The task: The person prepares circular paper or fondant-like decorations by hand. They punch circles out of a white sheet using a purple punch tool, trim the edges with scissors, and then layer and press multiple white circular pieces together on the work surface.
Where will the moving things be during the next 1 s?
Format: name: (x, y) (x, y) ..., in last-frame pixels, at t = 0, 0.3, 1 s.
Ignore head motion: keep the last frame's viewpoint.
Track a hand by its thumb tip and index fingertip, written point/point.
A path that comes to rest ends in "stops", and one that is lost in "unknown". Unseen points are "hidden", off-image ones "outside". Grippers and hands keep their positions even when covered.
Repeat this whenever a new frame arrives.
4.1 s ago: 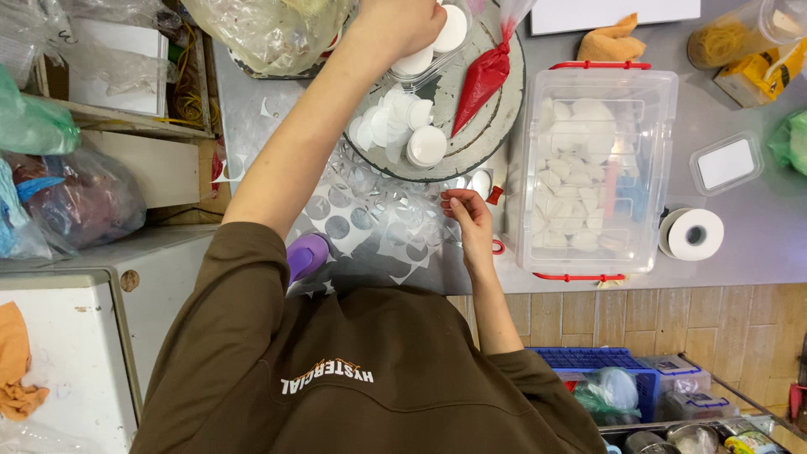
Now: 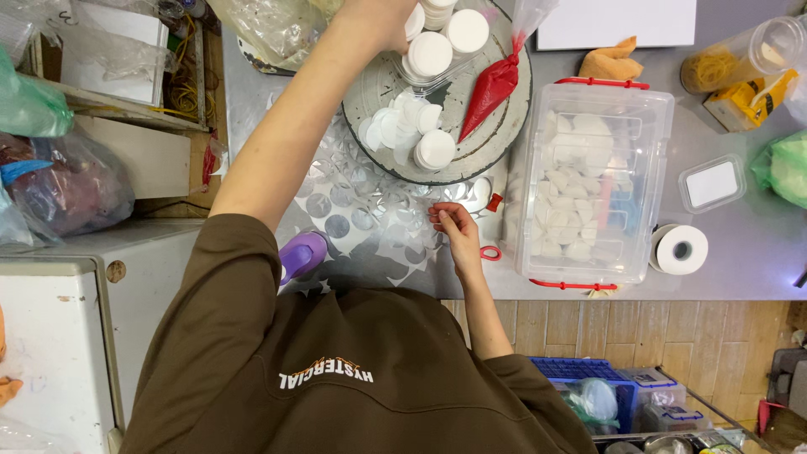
left hand: (400, 46)/(405, 10) (400, 45)/(403, 8) (406, 36)/(422, 15)

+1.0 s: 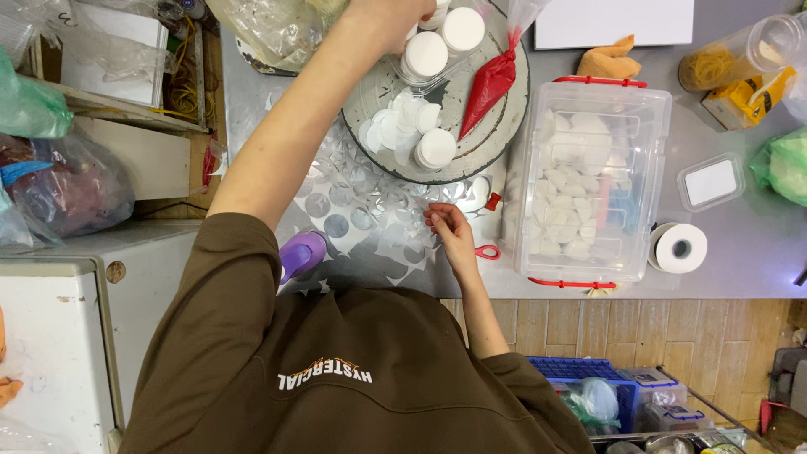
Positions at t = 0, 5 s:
left hand: (406, 35)/(421, 14) (270, 286)/(271, 274)

